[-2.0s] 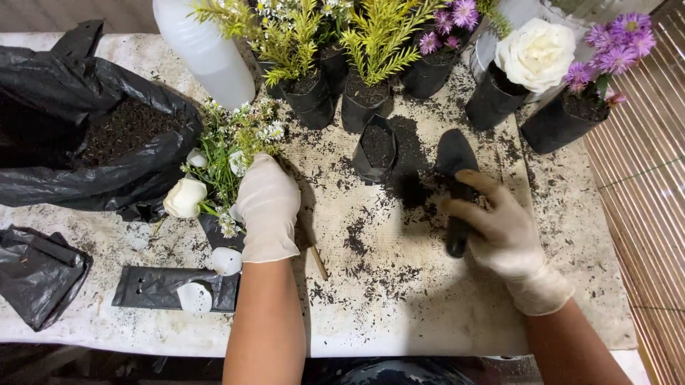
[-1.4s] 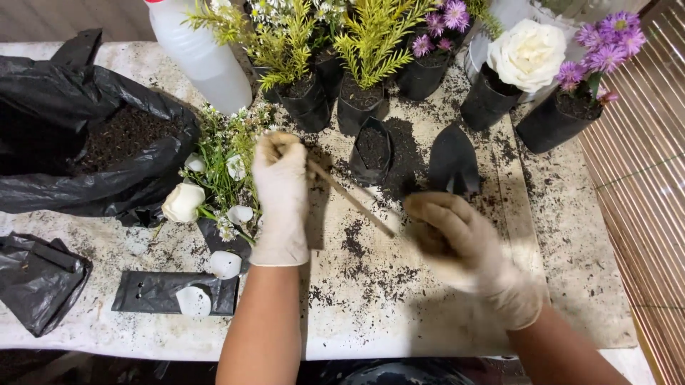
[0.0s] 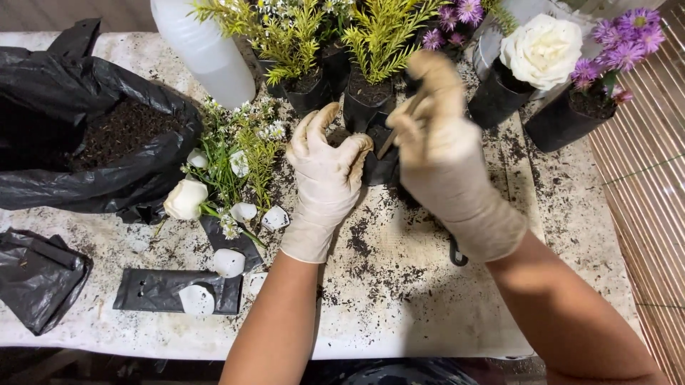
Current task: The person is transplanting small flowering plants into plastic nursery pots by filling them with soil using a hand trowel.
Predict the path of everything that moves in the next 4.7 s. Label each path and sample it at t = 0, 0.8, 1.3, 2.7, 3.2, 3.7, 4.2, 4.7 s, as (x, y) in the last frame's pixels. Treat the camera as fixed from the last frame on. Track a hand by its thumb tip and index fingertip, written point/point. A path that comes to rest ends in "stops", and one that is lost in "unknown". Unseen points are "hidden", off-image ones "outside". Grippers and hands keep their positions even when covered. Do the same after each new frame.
black hand trowel: (458, 214) (458, 214) (458, 214) (458, 214) (458, 214) (561, 175) (505, 197) (514, 177)
thin wooden stick: (398, 126) (386, 115) (393, 115) hidden (320, 190) stops
left hand: (365, 151)/(362, 136) (361, 151)/(362, 137) (354, 159)/(351, 142) (269, 130)/(276, 115) (346, 144)/(353, 134) (364, 151)/(365, 123) (366, 149)/(365, 117) (353, 146)/(363, 115)
right hand: (404, 108)/(425, 51) (380, 111)/(375, 64) (398, 95)/(396, 62) (387, 165)/(380, 193) (480, 212)/(438, 199) (568, 183)/(575, 175) (525, 189)/(530, 190) (528, 178)/(536, 179)

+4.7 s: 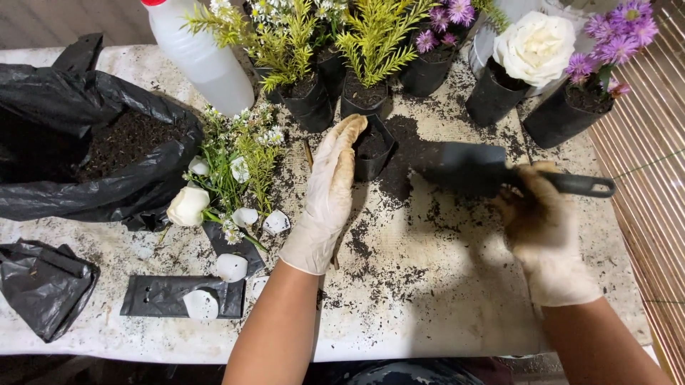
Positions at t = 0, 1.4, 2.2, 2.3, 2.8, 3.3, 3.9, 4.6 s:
black hand trowel: (505, 174) (473, 182) (463, 120) (484, 121) (470, 160) (503, 134) (411, 90) (451, 69)
left hand: (347, 148)/(358, 118) (334, 153)/(336, 122) (327, 152)/(342, 121) (332, 154)/(343, 124) (330, 153)/(334, 122) (331, 154)/(343, 121) stops
right hand: (525, 175)/(533, 175) (486, 183)/(492, 179) (472, 133)/(498, 116) (489, 131)/(513, 121) (480, 163)/(486, 156) (526, 130)/(536, 135) (406, 83)/(437, 52) (458, 64)/(510, 40)

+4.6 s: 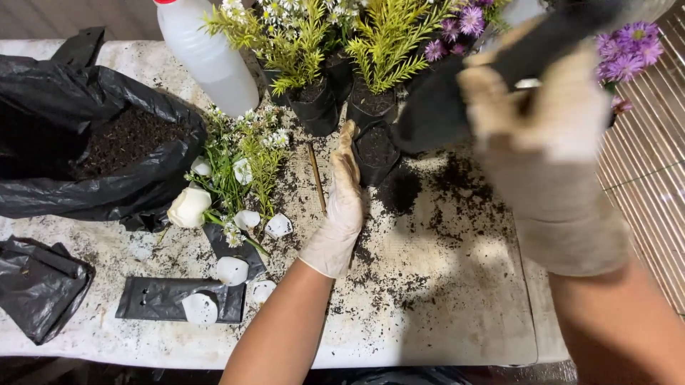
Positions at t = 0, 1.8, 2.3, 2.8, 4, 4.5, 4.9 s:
black hand trowel: (482, 86) (477, 134) (488, 175) (484, 207) (461, 74) (492, 118) (492, 130)
left hand: (338, 163)/(348, 128) (337, 161)/(340, 131) (364, 217)/(357, 194) (403, 196)/(407, 175) (404, 167)/(366, 132) stops
right hand: (472, 78)/(525, 58) (481, 158)/(504, 155) (497, 186)/(516, 181) (507, 204)/(510, 196) (452, 75)/(468, 48) (500, 116)/(514, 110) (503, 128)/(529, 120)

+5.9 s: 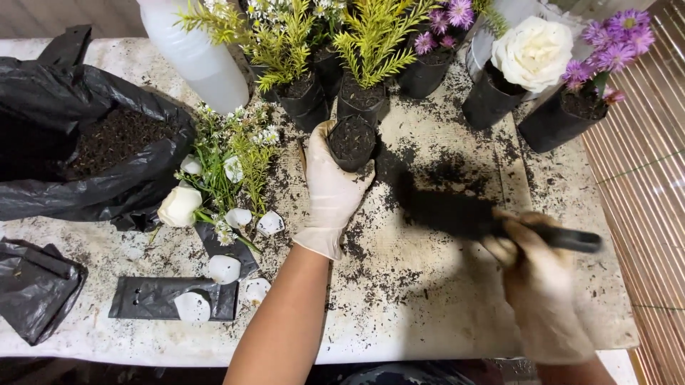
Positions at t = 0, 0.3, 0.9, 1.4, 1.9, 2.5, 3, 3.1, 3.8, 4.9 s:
black hand trowel: (492, 221) (497, 215) (428, 224) (489, 180) (419, 162) (428, 164) (414, 190) stops
black nursery pot of soil: (352, 143) (356, 146) (356, 146) (356, 146) (353, 141) (351, 141) (337, 135) (325, 132) (304, 128) (258, 140)
purple flowers in black pot: (573, 105) (573, 105) (573, 105) (573, 105) (573, 105) (573, 105) (573, 105) (573, 105) (578, 96) (345, 141)
left hand: (371, 161)/(335, 123) (382, 182)/(321, 154) (449, 159)/(396, 137) (351, 148)/(347, 134) (382, 156)/(338, 112) (384, 156)/(341, 107) (366, 140)/(322, 104) (354, 139)/(309, 106) (335, 135)/(285, 111) (291, 140)/(238, 124)
right hand: (507, 228)/(515, 228) (494, 234)/(510, 227) (415, 241)/(423, 222) (503, 191)/(513, 181) (418, 187)/(428, 169) (436, 196)/(454, 178) (439, 202)/(402, 185) (455, 195)/(415, 178) (525, 116)/(591, 95) (408, 158)/(444, 123)

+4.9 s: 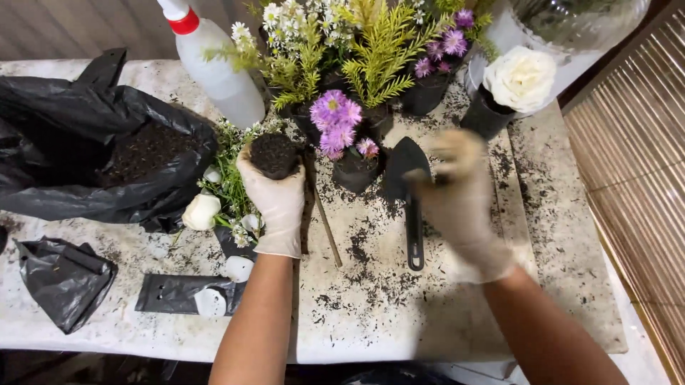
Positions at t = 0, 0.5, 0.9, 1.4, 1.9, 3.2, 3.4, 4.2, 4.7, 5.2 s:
black hand trowel: (411, 199) (411, 199) (411, 199) (411, 199) (428, 214) (495, 200) (563, 204) (636, 319) (561, 307) (608, 298)
white rose in black pot: (501, 98) (502, 104) (454, 100) (419, 116) stops
white table cover sheet: (321, 248) (321, 248) (321, 248) (321, 248) (321, 248) (321, 248) (321, 248) (321, 248) (340, 249) (336, 249)
left hand: (303, 156)/(256, 142) (309, 163)/(260, 147) (309, 158)/(259, 137) (306, 169)/(240, 142) (317, 191)/(251, 164) (432, 205)/(424, 170) (425, 212)/(420, 178) (536, 280)/(554, 285) (478, 282)/(494, 274) (534, 310)/(534, 274)
right hand: (408, 175)/(439, 145) (462, 122)/(514, 103) (427, 132)/(464, 109) (405, 162)/(432, 136) (414, 238)/(427, 207) (508, 218)/(515, 205) (547, 243)/(538, 229) (647, 349)/(673, 322) (578, 331)/(569, 306) (626, 334)/(625, 305)

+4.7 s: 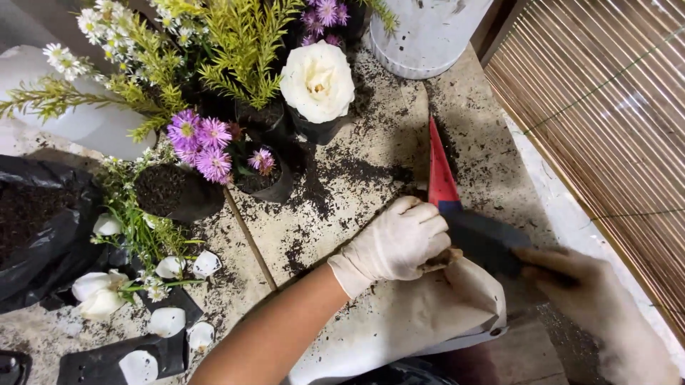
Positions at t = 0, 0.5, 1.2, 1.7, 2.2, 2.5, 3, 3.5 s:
black hand trowel: (512, 255) (553, 234) (498, 150) (518, 122) (498, 183) (531, 159) (400, 160) (392, 130)
left hand: (427, 255)/(439, 244) (483, 270)/(481, 230) (485, 257)/(466, 242) (479, 259)/(491, 195) (443, 264)/(435, 217) (418, 274)/(418, 232) (443, 311)/(460, 253) (450, 311)/(464, 253)
right hand: (530, 276)/(518, 252) (573, 266)/(568, 239) (501, 185)/(493, 154) (517, 150)/(509, 131) (510, 210)/(508, 194) (523, 183)/(511, 168) (416, 196)/(405, 148) (433, 159)/(407, 149)

